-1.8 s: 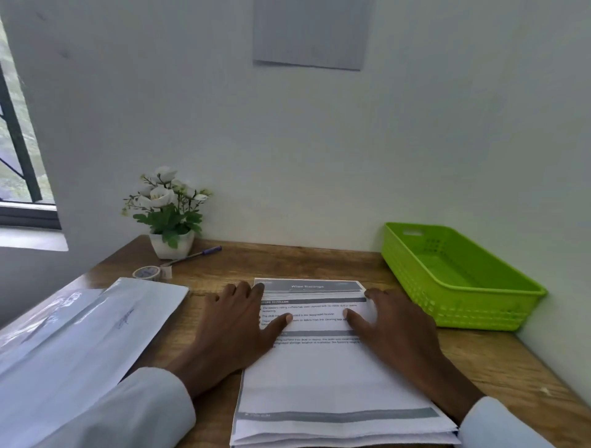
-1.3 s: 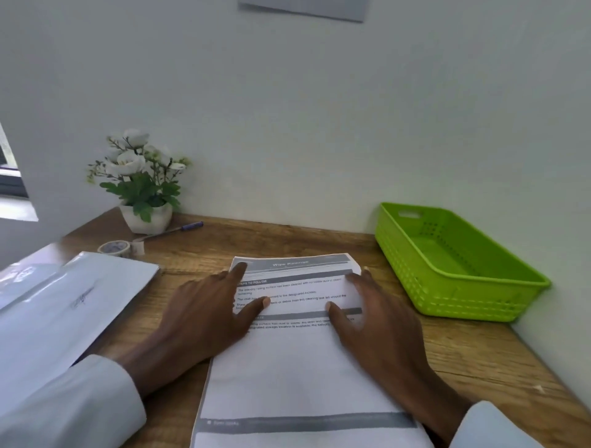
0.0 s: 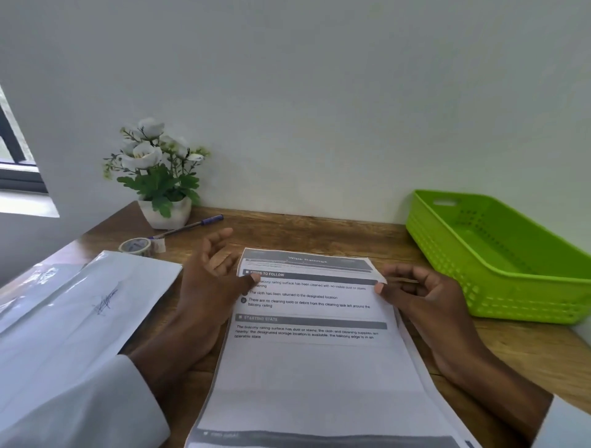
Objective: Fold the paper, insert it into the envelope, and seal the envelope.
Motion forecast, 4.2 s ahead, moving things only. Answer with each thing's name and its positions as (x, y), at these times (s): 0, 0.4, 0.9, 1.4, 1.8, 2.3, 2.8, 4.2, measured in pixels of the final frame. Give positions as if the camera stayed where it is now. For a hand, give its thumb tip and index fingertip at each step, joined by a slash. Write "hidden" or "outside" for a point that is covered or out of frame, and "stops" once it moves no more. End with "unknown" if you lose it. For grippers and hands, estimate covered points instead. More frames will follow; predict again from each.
printed paper sheet: (314, 342) (306, 345) (311, 326) (317, 324) (311, 324) (350, 323) (345, 304) (327, 285)
left hand: (260, 275)/(235, 229) (258, 268)/(233, 239) (250, 247)/(235, 226) (276, 266)/(273, 246) (266, 259)/(256, 233) (257, 257)/(267, 251) (269, 232)/(292, 236) (295, 283)/(271, 227)
right hand: (378, 285)/(384, 269) (383, 284)/(391, 265) (387, 269)/(392, 257) (384, 262)/(379, 263) (380, 268)/(378, 269) (412, 246)/(420, 252) (428, 227)/(420, 226) (373, 287)/(368, 260)

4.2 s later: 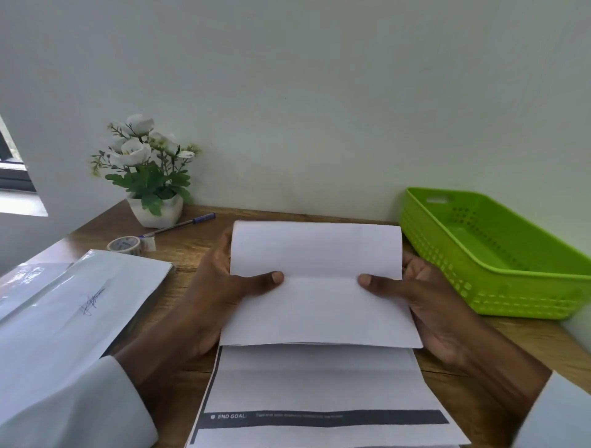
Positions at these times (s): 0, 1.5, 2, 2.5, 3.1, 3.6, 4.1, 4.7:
printed paper sheet: (319, 283) (325, 339) (319, 278) (320, 270) (329, 285) (310, 295) (322, 287) (320, 296)
left hand: (285, 280)/(262, 224) (299, 278)/(299, 273) (270, 253)/(264, 231) (258, 257)/(268, 246) (281, 281)/(274, 253) (300, 293)/(303, 271) (285, 262)/(286, 259) (269, 287)/(279, 266)
right hand: (363, 283)/(359, 256) (321, 282)/(324, 280) (389, 246)/(392, 249) (374, 269)/(361, 251) (411, 261)/(392, 246) (318, 277)/(326, 278) (361, 274)/(368, 274) (366, 298)/(372, 270)

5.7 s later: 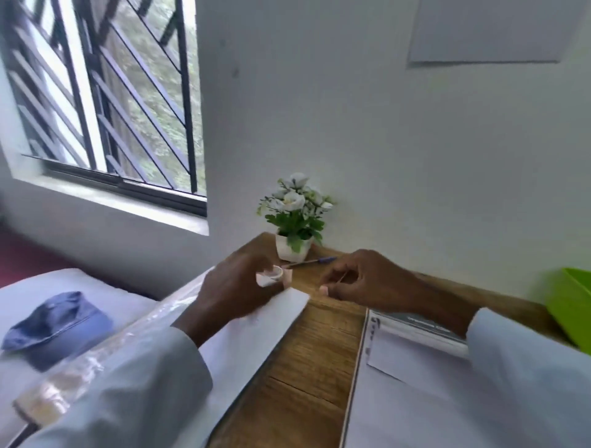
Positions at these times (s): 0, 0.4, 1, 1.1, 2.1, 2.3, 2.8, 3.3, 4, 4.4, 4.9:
printed paper sheet: (420, 360) (420, 360) (420, 360) (420, 360) (420, 360) (420, 360) (420, 360) (420, 360) (420, 360) (420, 360) (453, 372)
white envelope with signature: (245, 346) (248, 350) (257, 344) (257, 342) (403, 269) (418, 282) (422, 292) (423, 294) (432, 301) (444, 295) (406, 286)
left hand: (291, 282)/(277, 269) (298, 305)/(264, 260) (272, 277)/(271, 257) (269, 274)/(270, 256) (420, 329)/(398, 229) (407, 334)/(396, 242) (392, 329)/(387, 253) (407, 342)/(394, 251) (403, 344)/(398, 250) (397, 332)/(387, 246) (375, 327)/(369, 249)
right hand: (321, 292)/(319, 289) (289, 291)/(292, 284) (292, 297)/(296, 279) (293, 292)/(298, 275) (456, 262)/(475, 251) (481, 289)/(485, 274) (491, 295)/(475, 281) (485, 294)/(457, 282) (495, 304)/(461, 291) (521, 280)/(479, 274) (467, 366)/(463, 345)

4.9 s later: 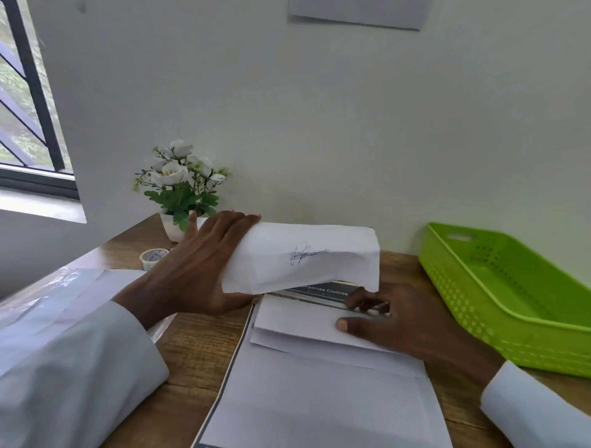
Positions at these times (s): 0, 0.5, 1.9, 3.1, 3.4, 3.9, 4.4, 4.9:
printed paper sheet: (328, 331) (357, 333) (410, 311) hidden hidden hidden hidden hidden
white envelope with signature: (282, 254) (281, 244) (272, 259) (295, 263) (299, 262) (301, 236) (338, 222) (335, 253)
left hand: (261, 300)/(257, 220) (258, 296)/(252, 213) (234, 293)/(254, 214) (272, 300)/(289, 223) (272, 305)/(290, 224) (282, 287)/(278, 202) (314, 277)/(280, 188) (303, 250)/(304, 235)
right hand: (339, 323)/(341, 303) (359, 324)/(365, 313) (389, 284)/(376, 276) (377, 281)/(371, 268) (379, 277)/(371, 278) (422, 219)/(401, 228) (342, 249)/(361, 214) (350, 262)/(343, 243)

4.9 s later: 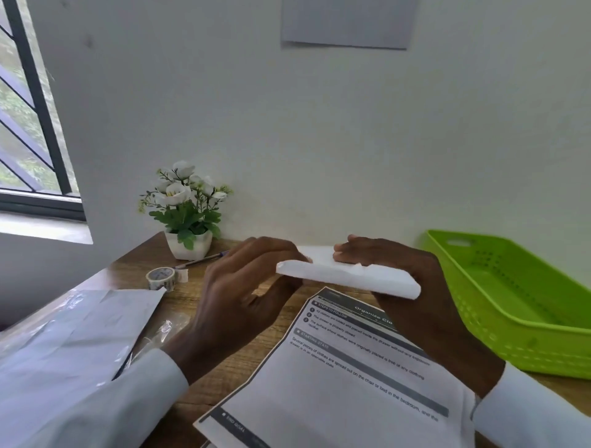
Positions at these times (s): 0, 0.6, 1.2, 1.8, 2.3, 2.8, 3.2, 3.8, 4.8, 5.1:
white envelope with signature: (334, 266) (330, 249) (330, 258) (333, 258) (328, 263) (329, 270) (329, 250) (348, 289) (337, 299) (325, 292)
left hand: (304, 265)/(304, 250) (297, 259)/(276, 229) (297, 264)/(300, 241) (298, 265)/(311, 251) (302, 264)/(305, 254) (309, 272)/(308, 263) (282, 228)/(280, 224) (276, 237)/(279, 232) (277, 317)/(276, 312) (271, 286)/(269, 285)
right hand: (350, 274)/(342, 256) (365, 250)/(392, 214) (363, 254)/(364, 234) (358, 260)/(362, 247) (351, 257)/(345, 247) (354, 263)/(345, 259) (369, 222)/(368, 217) (272, 225)/(272, 230) (272, 243)/(274, 246) (276, 251)/(278, 247)

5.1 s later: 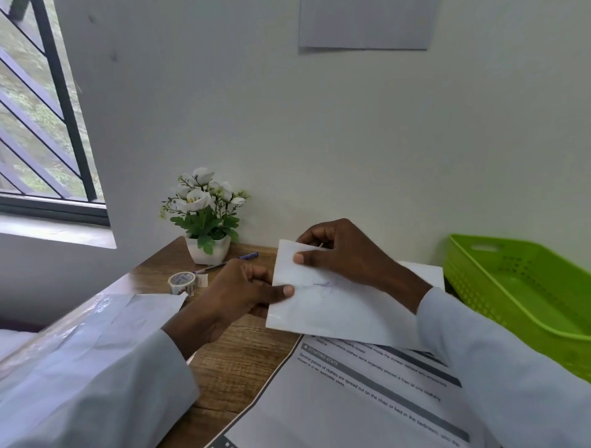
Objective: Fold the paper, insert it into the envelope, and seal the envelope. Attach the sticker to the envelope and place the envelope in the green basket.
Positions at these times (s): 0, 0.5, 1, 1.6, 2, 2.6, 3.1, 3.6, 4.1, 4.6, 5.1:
white envelope with signature: (351, 300) (340, 340) (338, 366) (341, 357) stops
small stamp sticker: (202, 280) (202, 280) (202, 280) (202, 280) (202, 280) (205, 278) (220, 262) (323, 308) (364, 297) (385, 317) (412, 326)
sticker roll: (182, 283) (182, 283) (182, 283) (182, 283) (182, 283) (190, 280) (194, 257) (185, 282) stops
left hand: (292, 292)/(289, 291) (254, 327)/(258, 318) (265, 358)/(276, 311) (234, 270)/(233, 269) (186, 267)/(190, 266) (193, 286)/(195, 276) (192, 259)/(206, 255) (310, 322)/(318, 310) (354, 313)/(346, 302) (381, 337)/(368, 325) (398, 370)/(392, 340)
right hand: (296, 257)/(298, 252) (402, 321)/(397, 306) (378, 374)/(360, 328) (273, 280)/(277, 270) (213, 280)/(208, 272) (208, 277)/(207, 275) (233, 263)/(228, 258) (340, 292)/(346, 284) (388, 313)/(388, 296) (390, 322)/(408, 314) (415, 329)/(441, 317)

